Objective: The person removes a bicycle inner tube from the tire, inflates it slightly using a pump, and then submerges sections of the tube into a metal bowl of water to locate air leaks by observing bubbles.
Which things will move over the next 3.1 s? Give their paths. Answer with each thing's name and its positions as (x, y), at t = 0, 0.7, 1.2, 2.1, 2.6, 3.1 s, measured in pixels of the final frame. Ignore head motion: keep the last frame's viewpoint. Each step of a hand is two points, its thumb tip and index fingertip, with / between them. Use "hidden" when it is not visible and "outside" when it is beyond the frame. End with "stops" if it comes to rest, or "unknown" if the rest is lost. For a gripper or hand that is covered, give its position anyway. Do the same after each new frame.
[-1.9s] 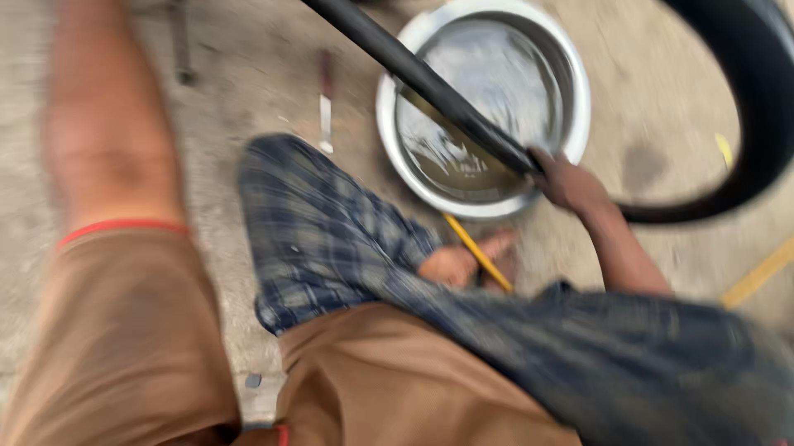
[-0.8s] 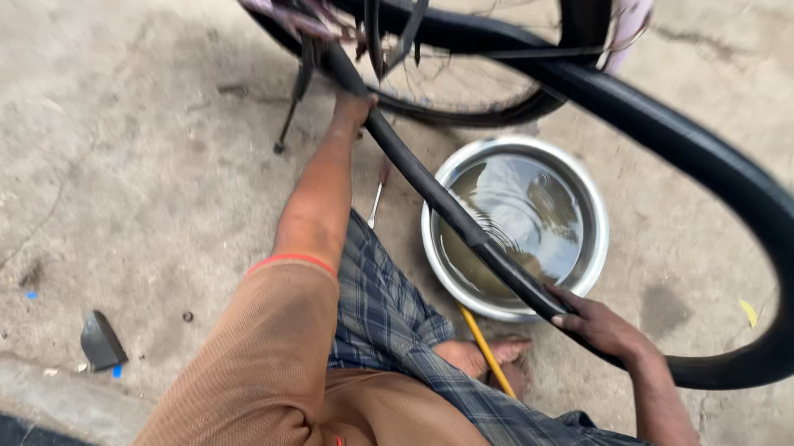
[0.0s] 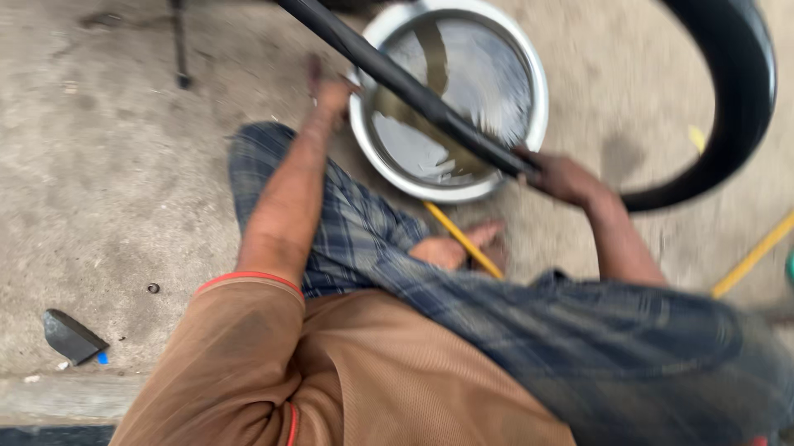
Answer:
black bicycle inner tube: (457, 126) (462, 130) (474, 135) stops
round metal bowl: (447, 99) (415, 106) (437, 108) stops
left hand: (356, 91)/(351, 89) (320, 71)/(319, 68) (378, 69)/(371, 58) (388, 62)/(391, 54) (388, 62)/(390, 55) (386, 70)/(388, 58)
right hand: (522, 181)/(516, 148) (513, 180)/(511, 147) (522, 189)/(515, 151) (513, 173)/(502, 139) (507, 172)/(503, 138) (505, 173)/(502, 140)

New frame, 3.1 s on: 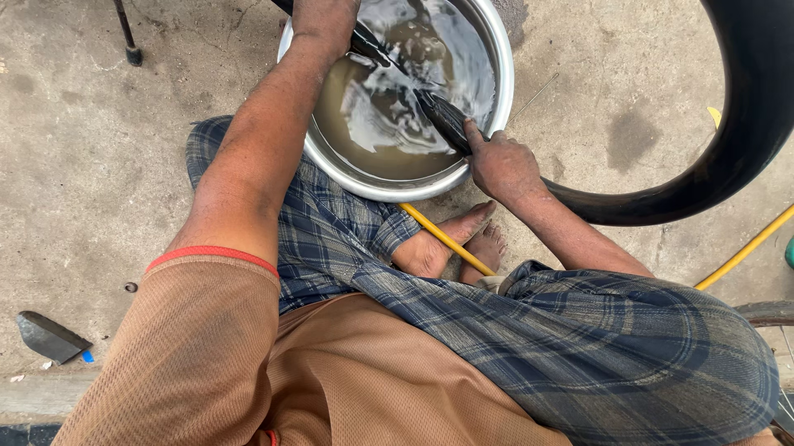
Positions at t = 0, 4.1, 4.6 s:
black bicycle inner tube: (439, 111) (352, 154) (380, 92)
left hand: (338, 28)/(339, 12) outside unknown
right hand: (473, 159)/(471, 120) (439, 5)/outside (456, 177)/(472, 145)

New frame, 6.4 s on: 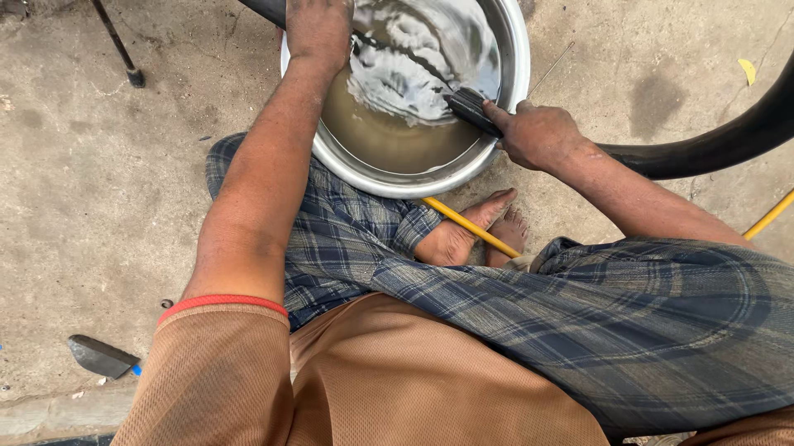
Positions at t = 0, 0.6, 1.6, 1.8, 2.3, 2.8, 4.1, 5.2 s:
black bicycle inner tube: (464, 105) (455, 103) (351, 62) (347, 90) (450, 91) (421, 77) (421, 106) (400, 71)
left hand: (335, 28)/(341, 2) (327, 35)/(334, 14) (461, 125)/(446, 104) (499, 134)/(471, 114) (369, 100)/(375, 80) (349, 72)/(344, 56) (385, 106)/(379, 89) outside
right hand: (505, 143)/(488, 105) (498, 152)/(487, 108) (600, 145)/(614, 125) (603, 142)/(627, 119) (541, 103)/(548, 70) (508, 90)/(493, 65) (464, 137)/(471, 88) (550, 129)/(588, 111)

